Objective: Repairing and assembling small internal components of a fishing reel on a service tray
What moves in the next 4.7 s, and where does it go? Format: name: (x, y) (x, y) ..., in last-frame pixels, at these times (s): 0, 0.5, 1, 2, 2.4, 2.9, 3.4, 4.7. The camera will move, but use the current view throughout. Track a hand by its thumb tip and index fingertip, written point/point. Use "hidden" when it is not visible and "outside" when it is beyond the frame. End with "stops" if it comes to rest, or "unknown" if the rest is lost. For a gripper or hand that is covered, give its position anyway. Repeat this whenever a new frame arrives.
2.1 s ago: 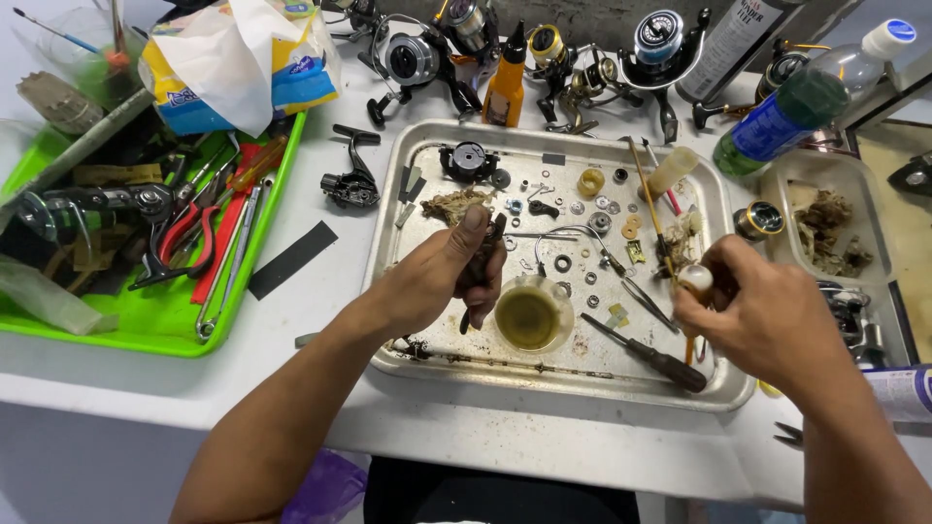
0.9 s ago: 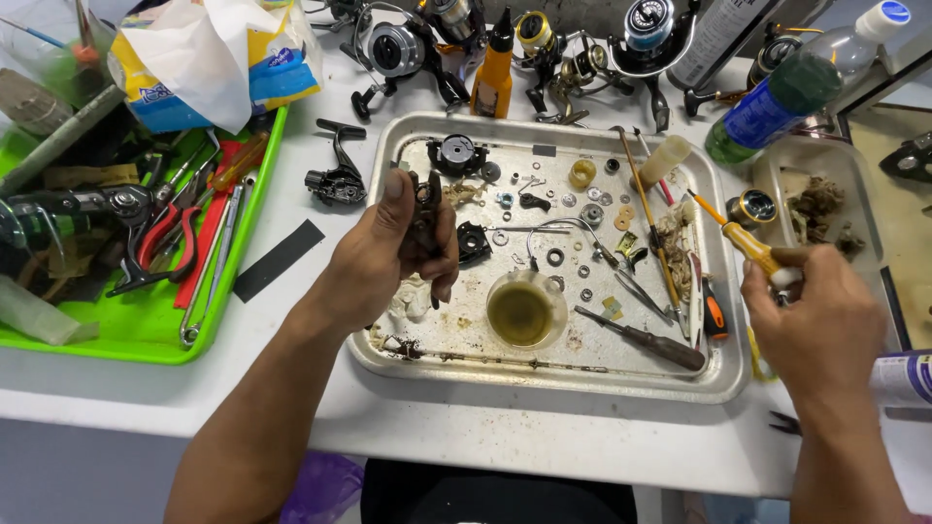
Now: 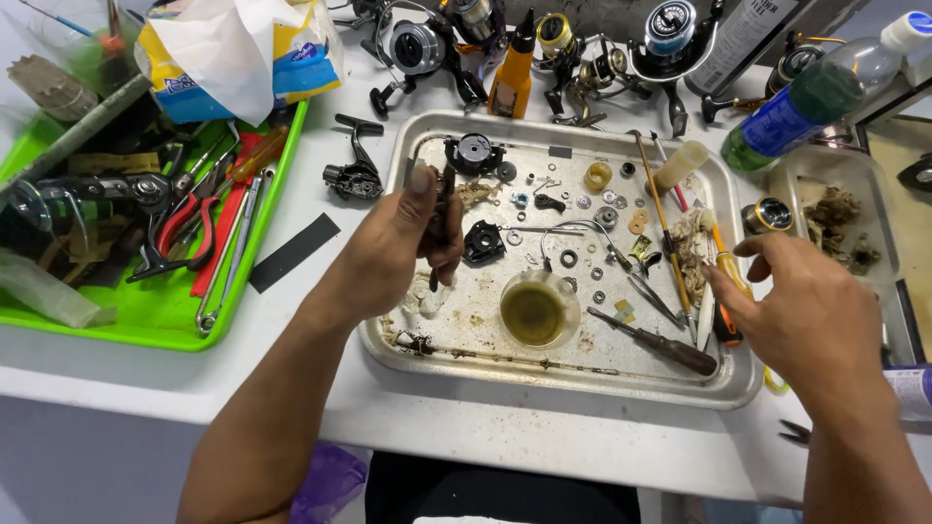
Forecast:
dark long-nose pliers: (797, 432) (797, 432) (797, 432) (797, 432) (797, 432) (837, 448) (834, 470) (562, 312)
dark rusty cutting pliers: (440, 221) (481, 245) (461, 230) (423, 200) (400, 177) (414, 204) (468, 239) (507, 266)
left hand: (423, 175)/(454, 240) (473, 201)/(472, 251) (423, 148)/(452, 219) (389, 141)/(444, 204) (424, 174)/(409, 220) (386, 152)/(431, 212) (448, 187)/(483, 259) (512, 293)/(523, 284)
right hand: (716, 276)/(754, 264) (589, 280)/(612, 262) (347, 228)/(370, 216) (773, 242)/(777, 239) (832, 336)/(836, 325) (851, 491)/(870, 479) (907, 440)/(835, 394) (562, 341)/(574, 275)

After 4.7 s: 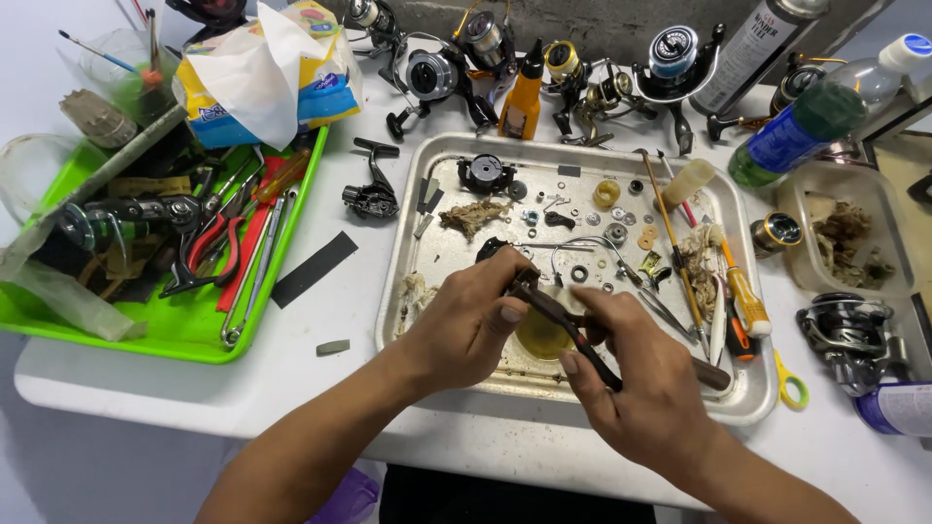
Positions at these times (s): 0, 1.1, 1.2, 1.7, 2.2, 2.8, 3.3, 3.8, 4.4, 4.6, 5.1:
dark long-nose pliers: (565, 326) (581, 358) (580, 354) (578, 342) (576, 338) (584, 336) (602, 329) (603, 315) (600, 312) (592, 310) (578, 292)
dark rusty cutting pliers: (513, 282) (538, 345) (538, 343) (534, 342) (538, 346) (542, 369) (542, 356) (534, 319) (514, 267) (516, 278) (511, 271)
small metal reel bearing: hidden hidden hidden (552, 325) (562, 320) (570, 317) (591, 310) (569, 287) (559, 291) (550, 287) (533, 271)
left hand: (516, 308)/(528, 300) (566, 380)/(549, 334) (570, 381)/(551, 327) (583, 388)/(567, 316) (526, 386)/(561, 310) (537, 379)/(574, 314) (542, 373)/(565, 305) (522, 342)/(570, 291) (526, 284)/(558, 256) (526, 290)/(563, 248) (534, 280)/(546, 262)
right hand: (567, 356)/(578, 291) (576, 372)/(564, 346) (576, 369)/(568, 350) (576, 354)/(565, 341) (587, 354)/(569, 354) (601, 356)/(578, 361) (615, 348)/(595, 356) (598, 329)/(585, 328) (590, 330)/(589, 328) (584, 326)/(580, 323) (576, 305)/(571, 301)

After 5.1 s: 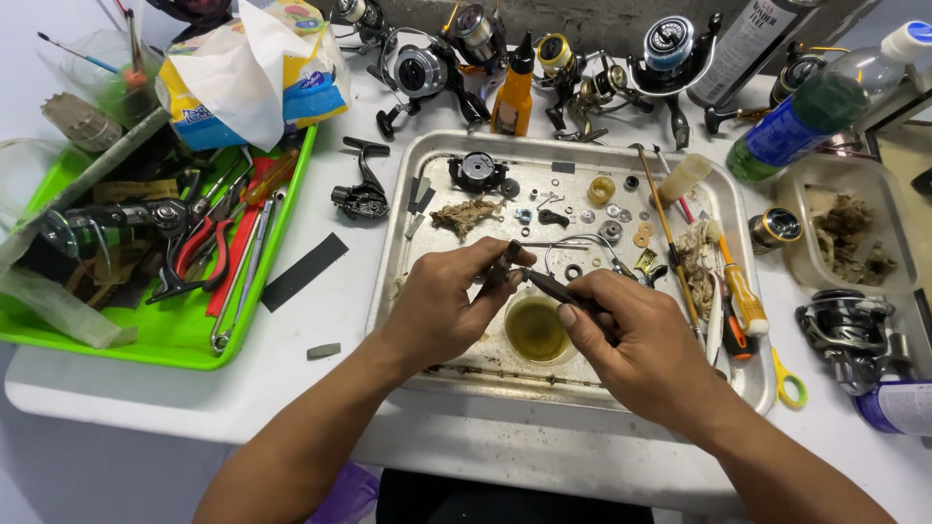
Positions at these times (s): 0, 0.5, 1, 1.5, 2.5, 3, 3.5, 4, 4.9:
dark long-nose pliers: (564, 295) (562, 304) (559, 305) (555, 307) (554, 311) (555, 317) (556, 327) (547, 348) (535, 351)
dark rusty cutting pliers: (499, 272) (500, 286) (501, 291) (499, 293) (502, 292) (503, 296) (508, 308) (505, 315) (503, 315)
left hand: (523, 281)/(534, 262) (514, 290)/(530, 249) (514, 296)/(525, 264) (524, 295)/(521, 270) (525, 299)/(513, 265) (531, 305)/(515, 283) (528, 339)/(541, 280) (500, 347)/(516, 323) (496, 328)/(516, 331)
right hand: (565, 306)/(561, 302) (557, 314)/(554, 304) (554, 316)/(550, 306) (552, 319)/(548, 311) (550, 324)/(550, 318) (554, 328)/(555, 314) (558, 342)/(553, 312) (544, 362)/(548, 338) (531, 363)/(532, 361)

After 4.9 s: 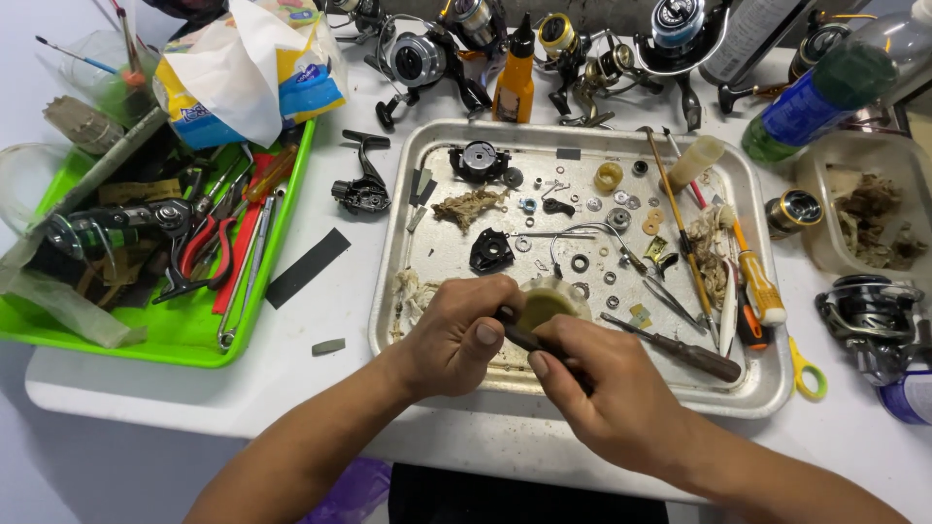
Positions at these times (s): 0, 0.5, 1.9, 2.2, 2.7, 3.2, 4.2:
dark long-nose pliers: (539, 348) (538, 345) (539, 331) (536, 325) (526, 322) (539, 328) (534, 316)
dark rusty cutting pliers: (504, 313) (499, 311) (501, 294) stops
left hand: (494, 327)/(519, 328) (488, 323)/(514, 331) (496, 306)/(514, 318) (494, 303)/(513, 315) (492, 297)/(510, 314) (496, 304)/(513, 320) (502, 297)/(519, 314)
right hand: (535, 360)/(536, 357) (532, 353)/(539, 337) (533, 336)/(534, 321) (527, 337)/(526, 327) (530, 334)/(527, 351) (535, 333)/(537, 322) (533, 331)/(540, 312)

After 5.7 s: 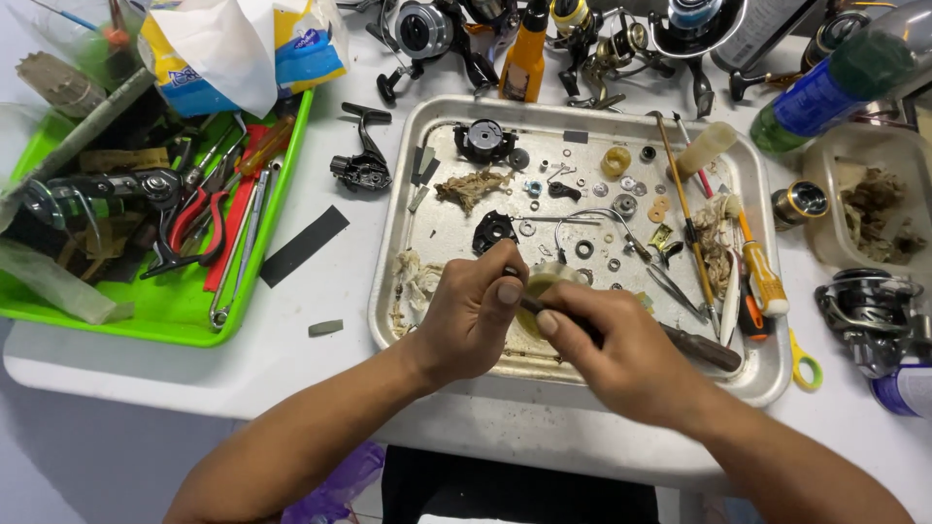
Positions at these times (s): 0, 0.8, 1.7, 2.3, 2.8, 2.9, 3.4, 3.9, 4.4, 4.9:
dark long-nose pliers: (548, 309) (544, 306) (558, 321) (544, 302) (548, 304) (555, 302) (566, 282) (550, 296) (569, 318) (576, 318)
dark rusty cutting pliers: (511, 272) (507, 277) (513, 288) (503, 301) (490, 309) (498, 310) (479, 277) (426, 296) stops
small metal reel bearing: hidden hidden hidden (524, 288) (530, 282) (538, 280) (538, 250) (518, 286) (529, 300) (536, 303)
left hand: (512, 284)/(523, 301) (520, 294)/(518, 303) (522, 299)/(525, 305) (559, 343)/(553, 254) (510, 336)/(551, 247) (509, 342)/(556, 255) (477, 292)/(486, 249) (510, 283)/(505, 267) (523, 317)/(529, 289) (534, 316)/(523, 305)
right hand: (537, 311)/(528, 325) (540, 318)/(544, 301) (537, 319)/(532, 318) (562, 301)/(542, 319) (570, 306)/(561, 339) (578, 308)/(567, 343) (593, 278)/(575, 324) (570, 317)/(552, 342) (579, 333)/(573, 338) (580, 336)/(593, 317)

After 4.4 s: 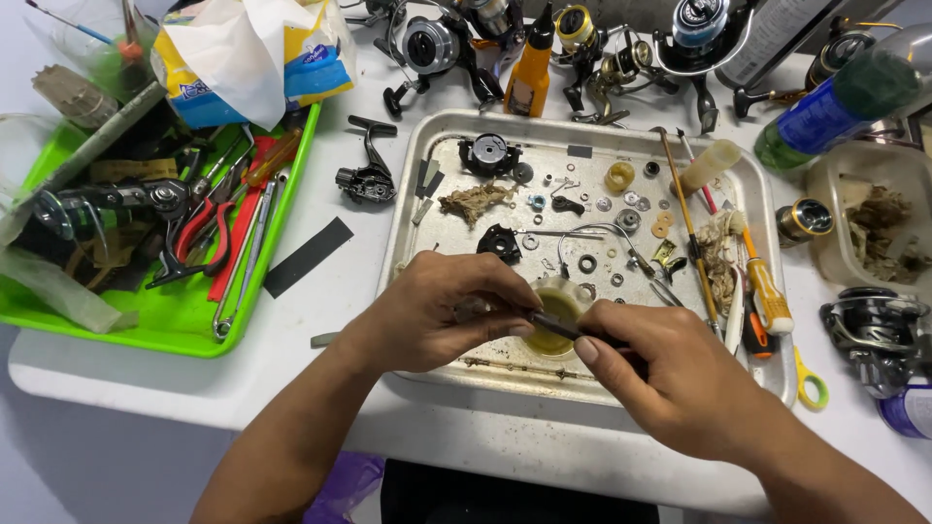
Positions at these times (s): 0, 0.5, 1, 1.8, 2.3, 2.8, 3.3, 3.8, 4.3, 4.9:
dark long-nose pliers: (571, 332) (579, 332) (582, 327) (579, 339) (580, 357) (583, 355) (578, 342) (578, 330) (589, 280) (578, 315)
small metal reel bearing: (532, 314) (538, 317) (536, 308) (533, 327) (541, 344) (544, 343) (541, 332) (538, 319) (547, 267) hidden
left hand: (525, 331)/(531, 304) (536, 330)/(525, 318) (538, 324)/(532, 308) (544, 350)/(534, 318) (554, 368)/(528, 346) (555, 368)/(535, 352) (554, 350)/(531, 347) (553, 338)/(526, 335) (570, 310)/(551, 281) (551, 320)/(543, 303)
right hand: (581, 348)/(574, 352) (582, 350)/(595, 332) (585, 345)/(590, 327) (589, 357)/(590, 347) (592, 377)/(604, 355) (597, 371)/(602, 357) (591, 352)/(601, 326) (584, 344)/(589, 334) (591, 293)/(600, 280) (586, 325)/(586, 319)

